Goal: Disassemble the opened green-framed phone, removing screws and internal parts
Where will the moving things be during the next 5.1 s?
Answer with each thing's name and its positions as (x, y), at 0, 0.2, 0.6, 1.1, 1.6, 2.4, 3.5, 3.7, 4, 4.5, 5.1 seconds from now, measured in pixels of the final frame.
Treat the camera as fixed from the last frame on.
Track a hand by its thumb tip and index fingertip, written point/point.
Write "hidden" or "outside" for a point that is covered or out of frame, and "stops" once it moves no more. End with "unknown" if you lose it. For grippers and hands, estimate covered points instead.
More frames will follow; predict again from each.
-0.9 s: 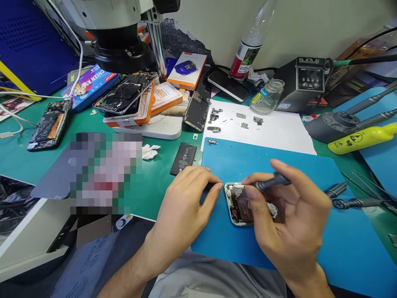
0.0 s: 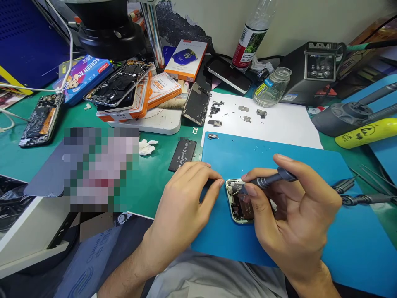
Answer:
opened green-framed phone: (249, 202) (249, 202) (249, 202) (249, 202) (249, 202) (249, 202) (249, 202) (249, 202) (277, 207) (285, 210) (289, 210)
gray precision screwdriver: (268, 180) (263, 191) (265, 187) (276, 181) (289, 223) (271, 228) (312, 199) (287, 198) (281, 194) (282, 201) (274, 197)
left hand: (218, 179)/(222, 185) (219, 178)/(222, 184) (220, 180)/(224, 186) (228, 190)/(228, 193) (225, 186)/(230, 193) (225, 186)/(229, 194) (234, 203)/(232, 207) (233, 209)/(230, 212) (239, 228)/(239, 229) (237, 232)/(240, 236) (238, 232)/(239, 234)
right hand: (242, 186)/(266, 154) (237, 191)/(253, 171) (256, 197)/(270, 162) (251, 185)/(290, 150) (255, 218)/(300, 190) (261, 226)/(253, 227) (282, 201)/(330, 171) (275, 196)/(296, 163) (269, 195)/(284, 163) (261, 208)/(289, 174) (256, 202)/(267, 169)

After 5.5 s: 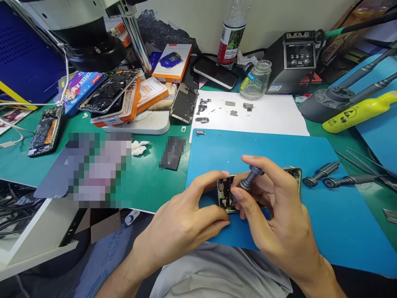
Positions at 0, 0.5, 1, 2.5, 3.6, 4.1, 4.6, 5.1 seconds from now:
opened green-framed phone: (257, 190) (258, 191) (252, 189) (271, 201) (271, 201) (270, 201) (261, 188) (264, 195)
gray precision screwdriver: (247, 181) (240, 183) (247, 179) (320, 191) (325, 198) outside hidden hidden
thin metal tweezers: hidden hidden hidden outside outside outside (385, 165) (383, 158)
left hand: (223, 216)/(225, 220) (223, 217)/(225, 219) (226, 217)/(224, 217) (230, 133)/(229, 137) (237, 122)/(231, 129) (232, 208)/(252, 179) (255, 213)/(256, 175) (241, 220)/(250, 203)
right hand: (236, 190)/(242, 153) (240, 191)/(231, 158) (244, 185)/(242, 152) (330, 188)/(337, 156) (341, 185)/(357, 149) outside (367, 162)/(362, 167) (374, 156)/(361, 163)

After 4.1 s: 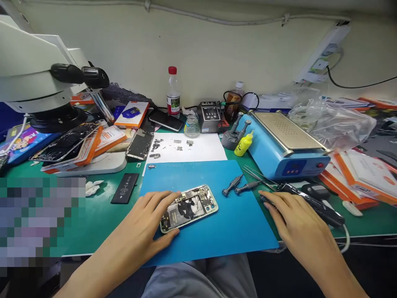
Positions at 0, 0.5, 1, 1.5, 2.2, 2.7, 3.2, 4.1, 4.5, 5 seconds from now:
opened green-framed phone: (189, 208) (186, 200) (188, 205) (186, 206) (189, 200) (188, 200) (189, 199) (195, 202) (195, 201) (198, 198)
gray precision screwdriver: (247, 187) (247, 187) (247, 187) (247, 187) (247, 187) (247, 187) (247, 187) (247, 187) (270, 204) (278, 202)
thin metal tweezers: (257, 175) (249, 171) (247, 168) (246, 151) (203, 230) (203, 231) (199, 229) (248, 166) (245, 169) (245, 169)
left hand: (173, 223)/(182, 195) (193, 223)/(185, 191) (181, 233)/(183, 215) (174, 235)/(177, 236) (180, 234)/(186, 230) (178, 232)/(186, 228) (177, 233)/(185, 230) (174, 241)/(191, 230) (177, 238)/(191, 228) (175, 226)/(193, 220)
right hand: (269, 203)/(261, 191) (251, 171)/(253, 174) (251, 167)/(250, 171) (251, 151)/(244, 147) (206, 226)/(198, 232) (204, 227)/(195, 231) (207, 235)/(197, 233) (251, 161)/(245, 148) (266, 206)/(268, 200) (285, 201)/(282, 200)

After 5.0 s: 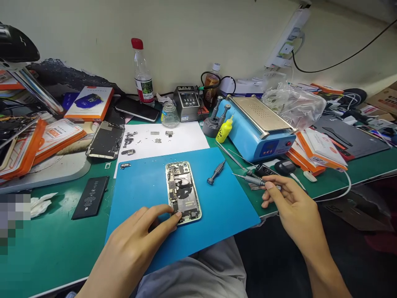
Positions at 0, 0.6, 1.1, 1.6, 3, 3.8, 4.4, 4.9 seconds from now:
opened green-framed phone: (183, 192) (182, 191) (182, 192) (178, 191) (176, 190) (180, 191) (173, 190) (171, 190)
gray precision screwdriver: (257, 181) (250, 177) (235, 160) (192, 203) (230, 172) stops
dark gray precision screwdriver: (216, 172) (216, 172) (216, 172) (216, 172) (216, 172) (213, 174) (204, 189) (191, 211)
left hand: (160, 226)/(179, 216) (171, 221)/(183, 214) (168, 218)/(182, 212) (169, 220)/(180, 212) (169, 220)/(177, 206) (168, 219)/(179, 210) (167, 222)/(177, 215) (166, 222)/(178, 210)
right hand: (264, 180)/(261, 179) (260, 173)/(260, 172) (232, 158)/(243, 137) (206, 195)/(225, 169) (231, 177)/(242, 151) (228, 169)/(216, 165) unknown

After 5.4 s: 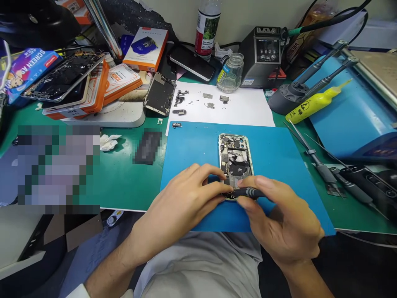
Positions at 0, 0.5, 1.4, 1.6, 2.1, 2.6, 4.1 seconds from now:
dark gray precision screwdriver: (249, 193) (250, 194) (280, 190) (298, 194) (273, 193) (269, 198) (288, 195)
left hand: (224, 195)/(231, 190) (223, 194)/(230, 191) (228, 198)/(232, 192) (226, 195)/(233, 192) (216, 179)/(212, 199) (213, 175)/(212, 191) (218, 185)/(217, 196)
right hand: (238, 190)/(254, 175) (243, 193)/(248, 183) (252, 188)/(298, 167) (262, 187)/(315, 168) (251, 186)/(275, 164) (253, 195)/(273, 178) (262, 189)/(301, 165)

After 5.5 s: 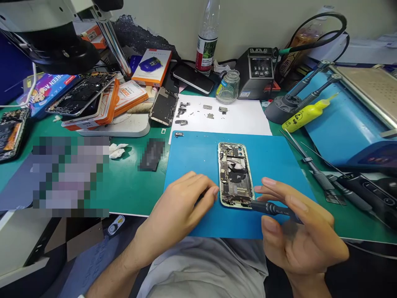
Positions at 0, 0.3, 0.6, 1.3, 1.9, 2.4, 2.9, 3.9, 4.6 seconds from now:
dark gray precision screwdriver: (274, 209) (283, 201) (300, 203) (291, 196) (287, 200) (285, 197) (289, 198) (320, 195) (328, 198)
left hand: (215, 187)/(215, 202) (225, 196)/(224, 199) (240, 203)/(241, 204) (219, 185)/(223, 194) (216, 179)/(211, 202) (216, 178)/(210, 201) (220, 189)/(222, 197) (200, 155)/(204, 157) (203, 141)/(208, 142)
right hand: (262, 208)/(289, 195) (259, 199)/(296, 180) (270, 199)/(332, 184) (265, 191)/(300, 170) (274, 200)/(295, 178) (272, 197)/(290, 176) (276, 198)/(295, 174) (288, 193)/(341, 179) (310, 193)/(337, 180)

